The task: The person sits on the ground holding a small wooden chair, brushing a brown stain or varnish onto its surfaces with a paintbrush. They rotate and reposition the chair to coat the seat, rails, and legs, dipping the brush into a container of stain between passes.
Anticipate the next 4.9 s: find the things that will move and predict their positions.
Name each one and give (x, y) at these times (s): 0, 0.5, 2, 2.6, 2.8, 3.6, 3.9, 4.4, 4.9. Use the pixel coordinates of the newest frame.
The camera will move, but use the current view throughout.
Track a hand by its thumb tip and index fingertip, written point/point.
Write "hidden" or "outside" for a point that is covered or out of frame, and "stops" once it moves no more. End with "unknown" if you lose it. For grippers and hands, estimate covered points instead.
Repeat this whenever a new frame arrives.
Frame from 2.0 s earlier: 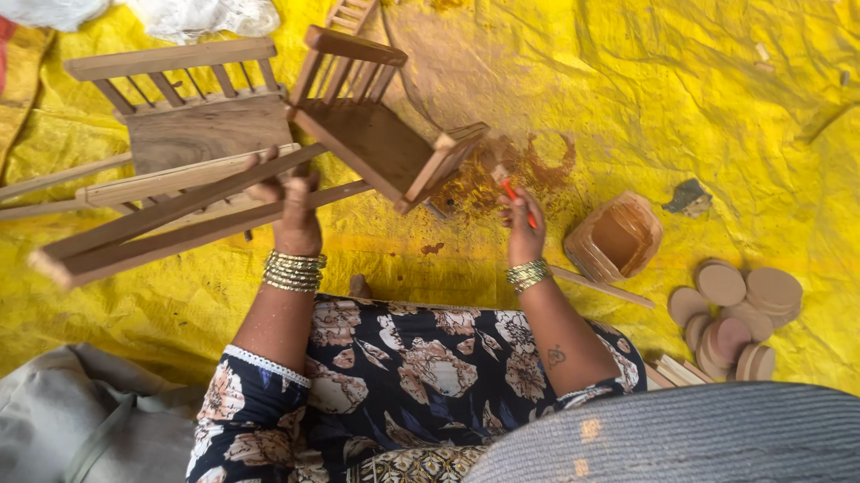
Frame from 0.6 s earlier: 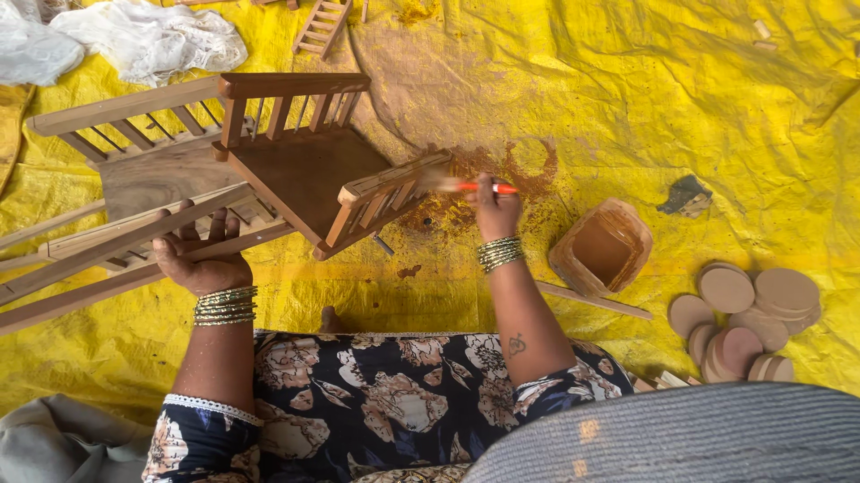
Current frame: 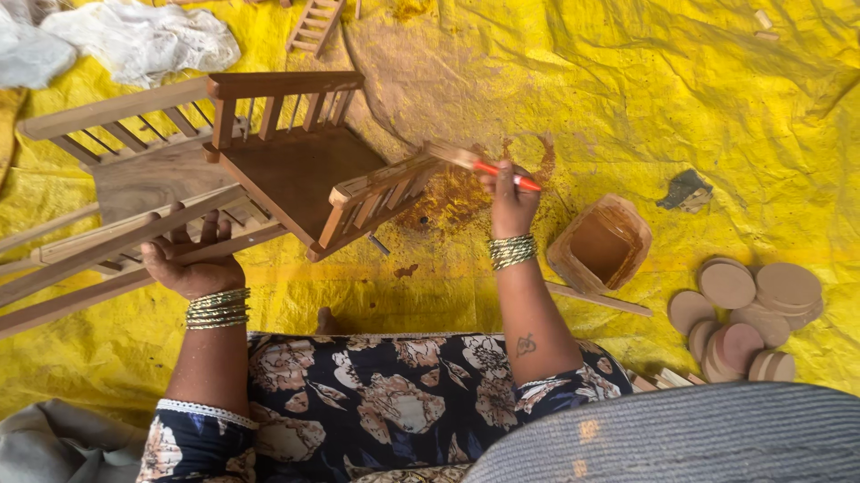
brown-stained wooden chair-like frame with two long poles: (292, 180) (294, 180) (291, 181) (296, 177) (294, 174) (289, 176) (295, 177) (260, 177) (319, 104)
orange-handled paintbrush: (484, 168) (457, 179) (487, 190) (476, 180) (499, 175) (372, 165) (381, 163) (369, 161) (447, 16)
left hand: (137, 242)/(146, 208) (142, 240)/(148, 207) (140, 244)/(147, 213) (144, 240)/(146, 207) (184, 215)/(171, 199) (174, 227)/(153, 207) outside outside outside
right hand: (502, 163)/(491, 167) (466, 179)/(461, 178) (493, 179)/(488, 176) (497, 171)/(484, 173) (506, 168)/(501, 164) (347, 212)/(360, 189) (353, 183)/(369, 156) (357, 161)/(359, 159) (447, 26)/(443, 26)

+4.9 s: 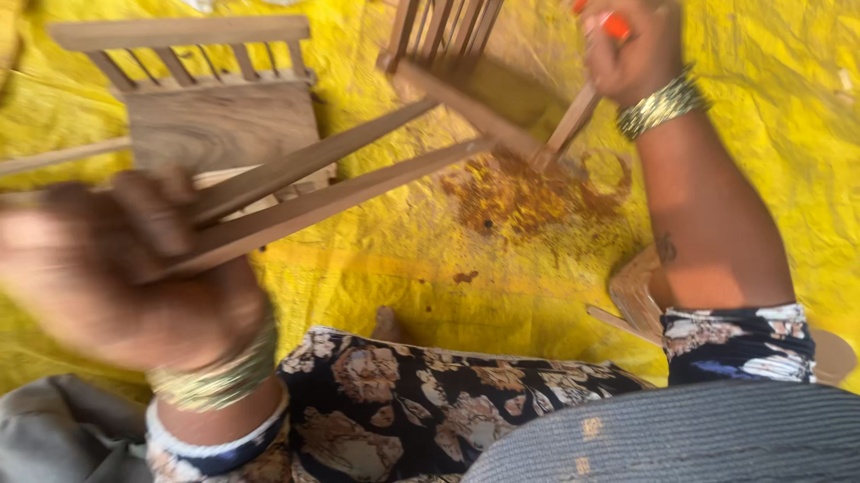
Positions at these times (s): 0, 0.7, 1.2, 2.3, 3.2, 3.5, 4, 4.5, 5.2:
brown-stained wooden chair-like frame with two long poles: (486, 105) (532, 125) (531, 130) (530, 135) (536, 136) (534, 132) (531, 125) (526, 125) (526, 117)
orange-handled paintbrush: (602, 19) (692, 194) (690, 287) (673, 304) (698, 297) (579, 241) (476, 198) (481, 200) (525, 164)
left hand: (129, 252)/(103, 254) (357, 263)/(369, 260) (364, 234)/(377, 236) (348, 227)/(379, 223) (359, 225)/(390, 217) (354, 227)/(386, 219) (349, 256)/(381, 229) (351, 276)/(371, 245) (355, 276)/(376, 244)
right hand: (599, 29)/(593, 29) (685, 217)/(693, 202) (685, 269)/(694, 273) (682, 293)/(688, 293) (745, 301)/(725, 306) (625, 225)/(612, 237) (493, 158)/(490, 171) (503, 163)/(502, 166) (552, 131)/(555, 137)

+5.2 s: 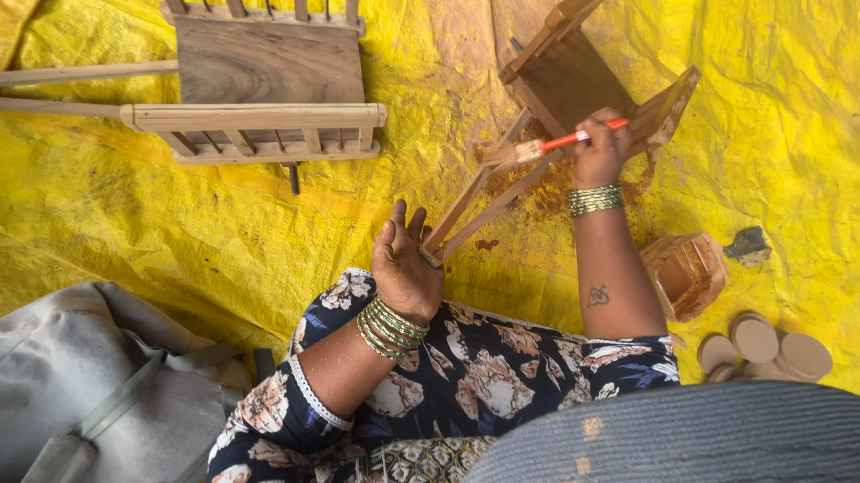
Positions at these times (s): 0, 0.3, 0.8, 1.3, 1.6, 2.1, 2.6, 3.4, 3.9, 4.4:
orange-handled paintbrush: (558, 142) (532, 153) (537, 162) (540, 152) (549, 145) (514, 238) (568, 156) (492, 257) (527, 187) (529, 198)
left hand: (385, 228)/(403, 202) (382, 228)/(402, 202) (384, 226)/(406, 202) (384, 220)/(407, 200) (387, 220)/(412, 201) (389, 221)/(411, 203) (388, 213)/(412, 196) (378, 212)/(400, 196) (362, 210)/(386, 195) (355, 218)/(384, 202)
right hand: (589, 113)/(592, 119) (564, 121)/(567, 127) (542, 169)/(542, 164) (547, 158)/(547, 151) (557, 156)/(556, 148) (547, 252)/(536, 247) (591, 154)/(582, 155) (521, 270)/(512, 265) (538, 204)/(536, 195) (546, 206)/(543, 203)

